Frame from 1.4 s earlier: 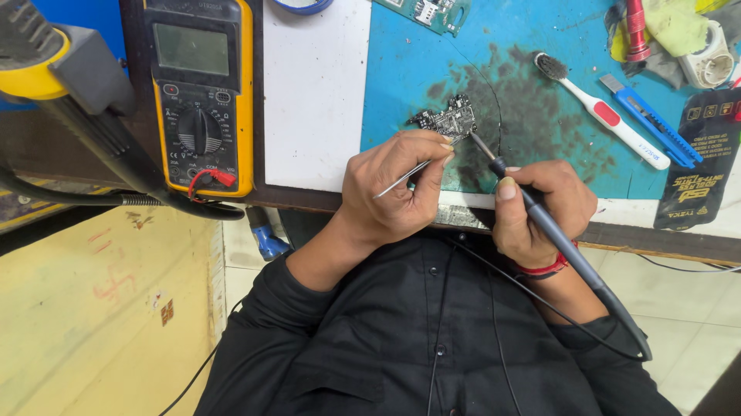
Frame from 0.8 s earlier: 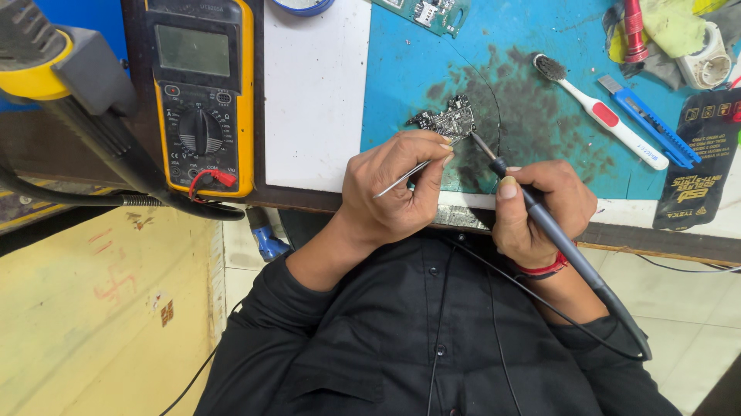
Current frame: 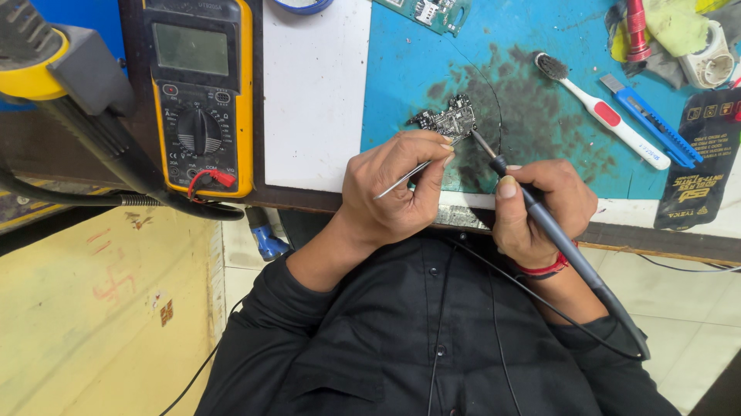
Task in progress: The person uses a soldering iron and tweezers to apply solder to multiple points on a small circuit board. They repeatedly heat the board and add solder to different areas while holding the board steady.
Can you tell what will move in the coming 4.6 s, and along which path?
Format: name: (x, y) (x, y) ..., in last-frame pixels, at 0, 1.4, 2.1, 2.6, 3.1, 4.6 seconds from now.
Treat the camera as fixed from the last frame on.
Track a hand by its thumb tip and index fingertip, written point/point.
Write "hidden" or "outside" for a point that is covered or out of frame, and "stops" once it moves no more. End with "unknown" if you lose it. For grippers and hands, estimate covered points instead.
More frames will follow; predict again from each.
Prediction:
grey soldering iron: (556, 233) (570, 225) (590, 199) (468, 161) (496, 173) (542, 238)
metal tweezers: (415, 170) hidden (445, 136) (358, 123) (362, 135) (393, 179)
small black circuit board: (447, 120) (447, 120) (447, 120) (428, 124) stops
right hand: (508, 176)/(519, 173) (520, 167)/(530, 165) (541, 148)/(557, 127) (448, 142)/(452, 96) (457, 136)/(496, 96) (488, 185)/(496, 185)

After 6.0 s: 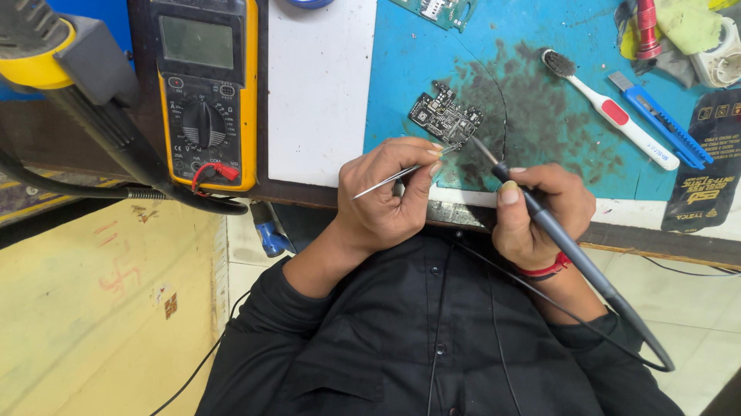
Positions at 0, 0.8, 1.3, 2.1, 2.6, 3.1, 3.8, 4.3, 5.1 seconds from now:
metal tweezers: (402, 173) (408, 172) (407, 173) (407, 174) (407, 175) (408, 173) (409, 173) (416, 167) (416, 168)

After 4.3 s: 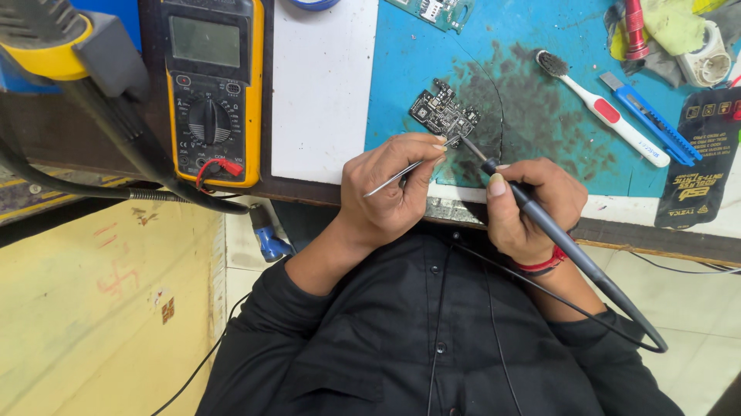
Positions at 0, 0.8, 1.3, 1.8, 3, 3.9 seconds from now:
grey soldering iron: (553, 230) (552, 232) (554, 232) (475, 172) (488, 177) (555, 213)
metal tweezers: (409, 168) (408, 169) (407, 168) (378, 149) (272, 15) (381, 162)
left hand: (440, 154)/(433, 150) (442, 155)/(435, 152) (439, 154)/(432, 151) (410, 142)/(400, 129) outside (409, 151)/(400, 147)
right hand: (497, 175)/(506, 175) (498, 175)/(508, 173) (503, 173)/(512, 167) (464, 150)/(465, 118) (450, 147)/(477, 122) (502, 166)/(511, 151)

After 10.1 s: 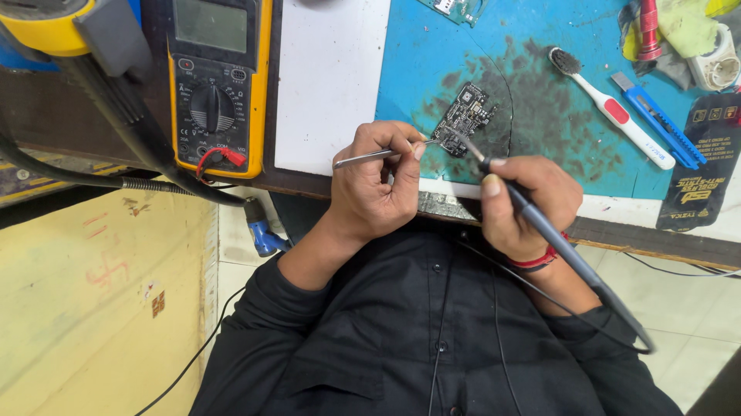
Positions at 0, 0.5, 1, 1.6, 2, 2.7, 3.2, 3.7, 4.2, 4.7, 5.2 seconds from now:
grey soldering iron: (542, 224) (486, 180) (548, 210) (546, 231) stops
small black circuit board: (464, 118) (454, 110) (442, 112) stops
right hand: (484, 170)/(493, 161) (465, 142)/(474, 111) (505, 159)/(519, 129) (492, 178)/(500, 176) stops

